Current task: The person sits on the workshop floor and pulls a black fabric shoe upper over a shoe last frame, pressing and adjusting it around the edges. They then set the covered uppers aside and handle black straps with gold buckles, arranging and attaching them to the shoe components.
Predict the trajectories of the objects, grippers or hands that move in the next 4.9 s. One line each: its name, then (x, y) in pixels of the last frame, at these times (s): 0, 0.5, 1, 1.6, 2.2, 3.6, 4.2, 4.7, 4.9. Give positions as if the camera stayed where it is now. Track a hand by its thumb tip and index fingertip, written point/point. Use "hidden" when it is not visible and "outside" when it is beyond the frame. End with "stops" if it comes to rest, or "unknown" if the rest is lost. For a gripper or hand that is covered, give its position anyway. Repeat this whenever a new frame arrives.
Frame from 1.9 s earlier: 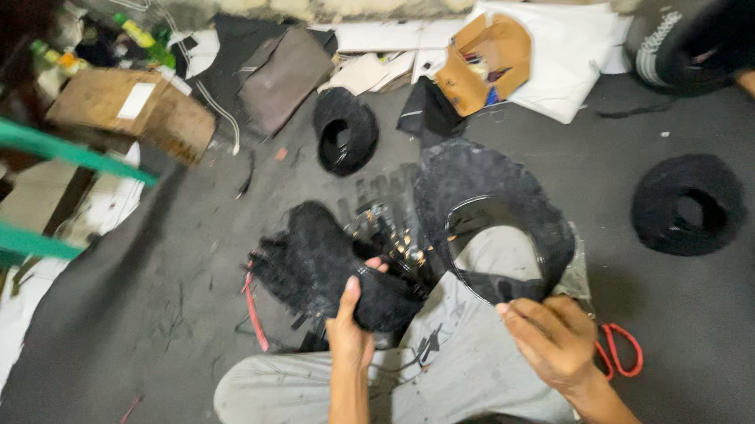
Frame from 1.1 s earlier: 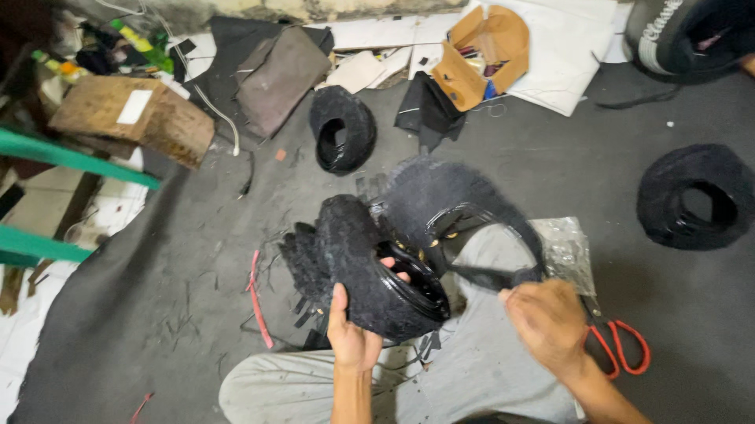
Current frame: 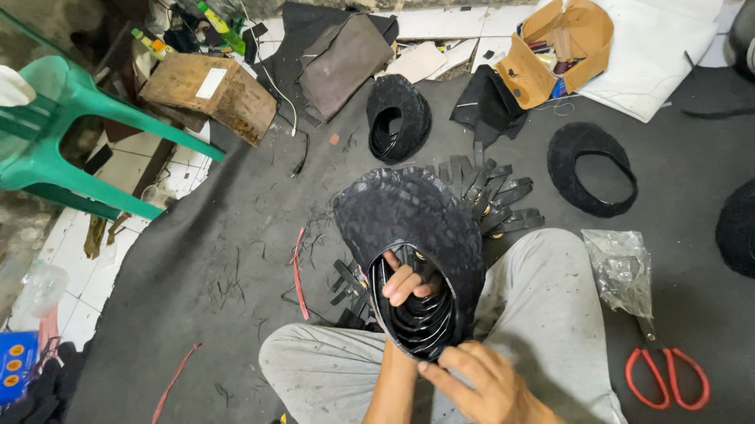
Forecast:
stack of black shoe uppers: (407, 277) (395, 272) (367, 259) (349, 298) (351, 287) (362, 291) (364, 294) (370, 288) (385, 278)
black shoe upper: (413, 241) (413, 249) (436, 242) (627, 146) (545, 206) (506, 247) (644, 149) (601, 158) (590, 173)
left hand: (375, 265)/(386, 253) (384, 266)/(373, 270) (345, 259)/(376, 240) (318, 308)/(357, 285) (327, 315)/(365, 288) (344, 316)/(382, 301) (337, 307)/(380, 303) (355, 308)/(390, 299) (344, 291)/(384, 289)
right hand: (445, 384)/(429, 364) (425, 412)/(410, 393) (507, 313)/(517, 302) (611, 231)/(609, 217) (576, 286)/(569, 274) (567, 297)/(554, 285) (649, 214)/(652, 201) (597, 210)/(609, 202) (590, 219)/(599, 193)

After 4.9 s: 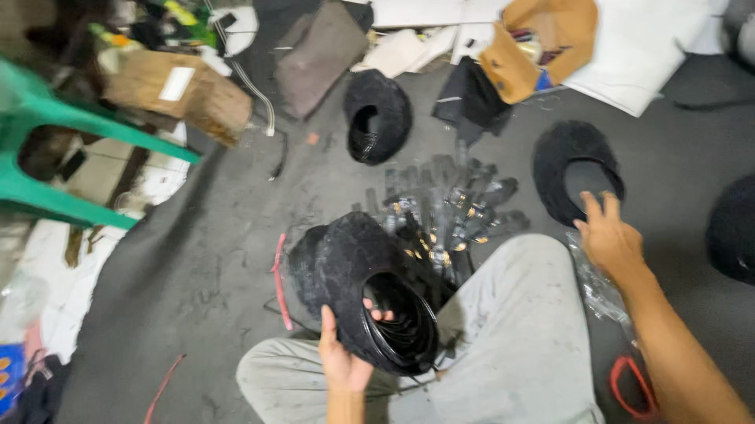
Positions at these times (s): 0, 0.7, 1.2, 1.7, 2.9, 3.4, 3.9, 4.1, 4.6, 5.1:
stack of black shoe uppers: (366, 292) (352, 282) (343, 231) (359, 242) (362, 280) (337, 271) (329, 250) (331, 251) (335, 251) (319, 269)
black shoe upper: hidden (380, 283) (393, 312) (365, 347) (571, 187) stops
black shoe upper: hidden hidden hidden hidden hidden (417, 274) (370, 317) (366, 325) (362, 342) (411, 295)
left hand: (324, 308)/(364, 305) (326, 302)/(366, 299) (347, 286)/(369, 267) (352, 281)/(376, 278) (325, 305)/(359, 293) (341, 291)/(371, 264) (375, 289)/(376, 275) (373, 299)/(378, 285) (369, 293)/(383, 278) (356, 292)/(362, 271)
right hand: (576, 220)/(586, 193) (437, 383)/(442, 368) (473, 410)/(444, 386) (458, 415)/(427, 388) (504, 286)/(501, 277) (474, 342)/(486, 332) (476, 386)/(443, 356) (462, 392)/(434, 363) (462, 404)/(432, 374) (470, 348)/(465, 344)

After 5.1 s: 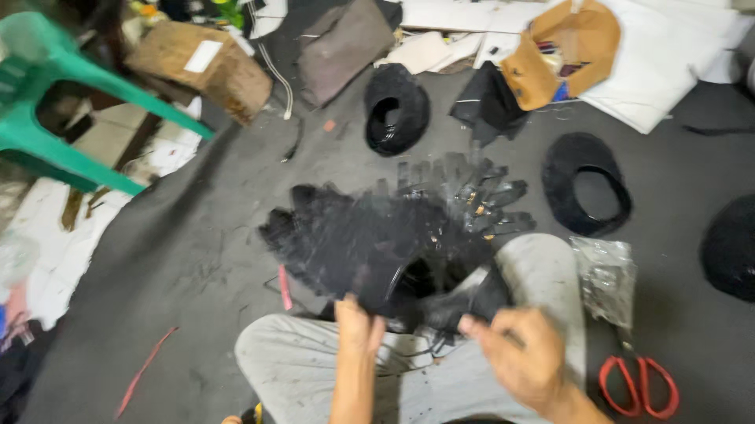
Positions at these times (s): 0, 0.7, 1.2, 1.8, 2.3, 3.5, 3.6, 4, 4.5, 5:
stack of black shoe uppers: (330, 245) (361, 266) (358, 252) (331, 250) (349, 251) (372, 291) (375, 290) (382, 268) (388, 261) (381, 255)
black shoe upper: (431, 265) (586, 184) (586, 184) (586, 184) (586, 184) hidden hidden hidden hidden hidden
black shoe upper: hidden hidden (429, 258) (417, 257) (437, 247) (590, 184) (589, 184) (576, 187) stops
black shoe upper: hidden hidden hidden hidden hidden hidden hidden (417, 269) (424, 266) (439, 260)
left hand: (365, 270)/(372, 252) (346, 276)/(387, 264) (368, 265)/(394, 246) (366, 273)/(374, 254) (366, 271)/(385, 255) (360, 296)/(377, 284) (362, 297)/(378, 282) (405, 286)/(400, 267) (382, 273)/(411, 255) (380, 272)/(411, 254)
right hand: (475, 330)/(473, 323) (539, 247)/(541, 229) (473, 322)/(478, 312) (477, 345)/(460, 328) (490, 326)/(493, 312) (599, 219)/(608, 209) (603, 222)/(625, 198) (458, 316)/(460, 297) (491, 298)/(485, 287) (509, 288)/(503, 281)

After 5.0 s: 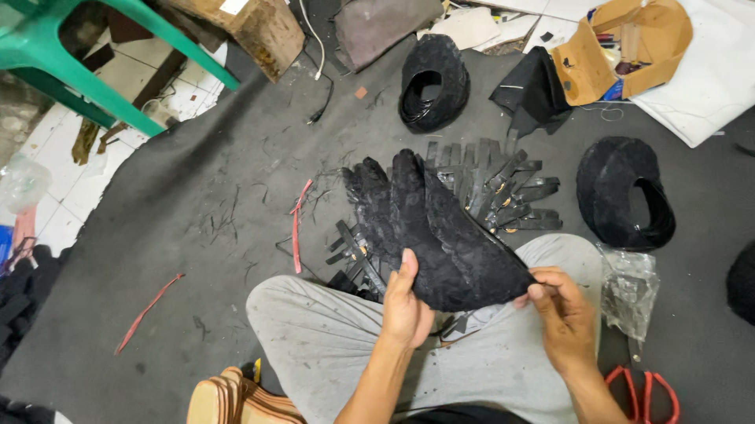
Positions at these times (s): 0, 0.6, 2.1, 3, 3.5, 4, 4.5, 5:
stack of black shoe uppers: (407, 233) (439, 298) (360, 255) (392, 243) (388, 257) (409, 251) (430, 238) (424, 245)
black shoe upper: (466, 247) (678, 190) (634, 197) (634, 197) hidden hidden hidden hidden
black shoe upper: hidden hidden (513, 256) (597, 217) (634, 199) stops
black shoe upper: hidden hidden hidden hidden hidden hidden (457, 257) (446, 231)
left hand: (405, 250)/(438, 237) (429, 312)/(448, 320) (375, 268)/(392, 256) (410, 262)/(420, 247) (405, 276)/(412, 261) (415, 263)/(424, 245) (413, 255)/(438, 239) (421, 252)/(440, 243)
right hand: (532, 286)/(526, 278) (688, 259)/(690, 260) (546, 300)/(558, 248) (625, 295)/(630, 293) (623, 248)/(651, 239) (558, 250)/(570, 221) (493, 304)/(497, 283) (479, 360)/(458, 334)

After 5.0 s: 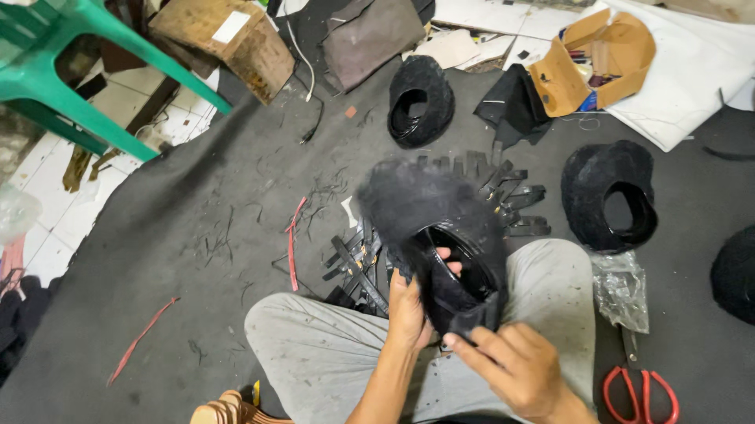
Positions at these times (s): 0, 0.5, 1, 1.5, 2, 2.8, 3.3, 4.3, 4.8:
stack of black shoe uppers: (419, 253) (440, 268) (374, 268) (426, 252) (425, 244) (389, 251) (415, 267) (437, 239) (421, 251)
black shoe upper: (439, 236) (427, 249) (660, 187) (615, 191) (615, 191) (615, 191) hidden hidden hidden
black shoe upper: hidden hidden hidden hidden (452, 255) (580, 207) (614, 199) stops
left hand: (417, 260)/(434, 251) (415, 271)/(420, 250) (346, 273)/(378, 262) (406, 264)/(425, 249) (414, 259)/(443, 250) (353, 263)/(399, 254) (392, 278)/(422, 275) (394, 254)/(448, 242) (380, 248)/(425, 230)
right hand: (479, 363)/(457, 338) (457, 380)/(433, 348) (636, 257)/(639, 248) (539, 272)/(540, 249) (483, 312)/(496, 297) (592, 276)/(606, 274) (600, 240)/(615, 226) (517, 307)/(515, 297) (538, 304)/(535, 291)

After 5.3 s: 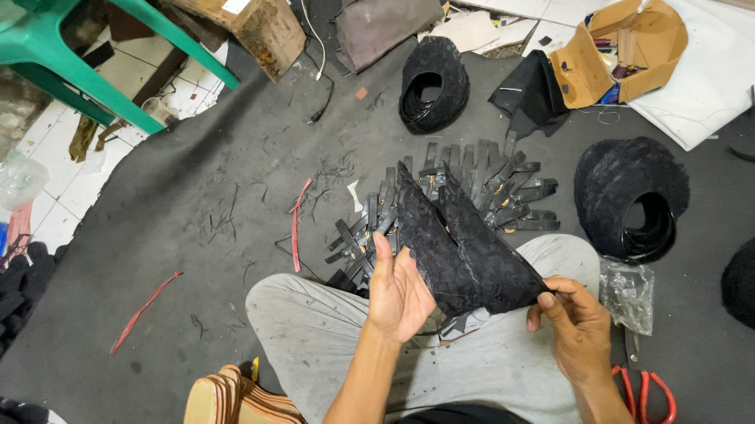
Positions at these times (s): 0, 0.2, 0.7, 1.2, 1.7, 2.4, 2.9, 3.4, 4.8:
stack of black shoe uppers: (431, 245) (432, 245) (434, 245) (435, 244) (454, 252) (705, 187) (632, 200) (632, 183) (465, 249)
black shoe upper: (490, 253) (490, 256) (489, 259) (489, 258) (469, 258) (705, 187) (632, 200) (632, 183) hidden
left hand: (374, 234)/(445, 221) (375, 235)/(445, 221) (377, 235)/(444, 220) (391, 239)/(438, 224) (403, 245)/(443, 233) (415, 283)/(419, 261) (406, 292)/(412, 274) (425, 293)/(433, 274) (413, 258)/(439, 254)
right hand: (543, 299)/(537, 287) (543, 298)/(537, 286) (544, 299)/(536, 288) (543, 301)/(535, 289) (512, 310)/(513, 295) (642, 278)/(649, 270) (606, 247)/(622, 234) (606, 227)/(633, 212) (517, 312)/(517, 288)

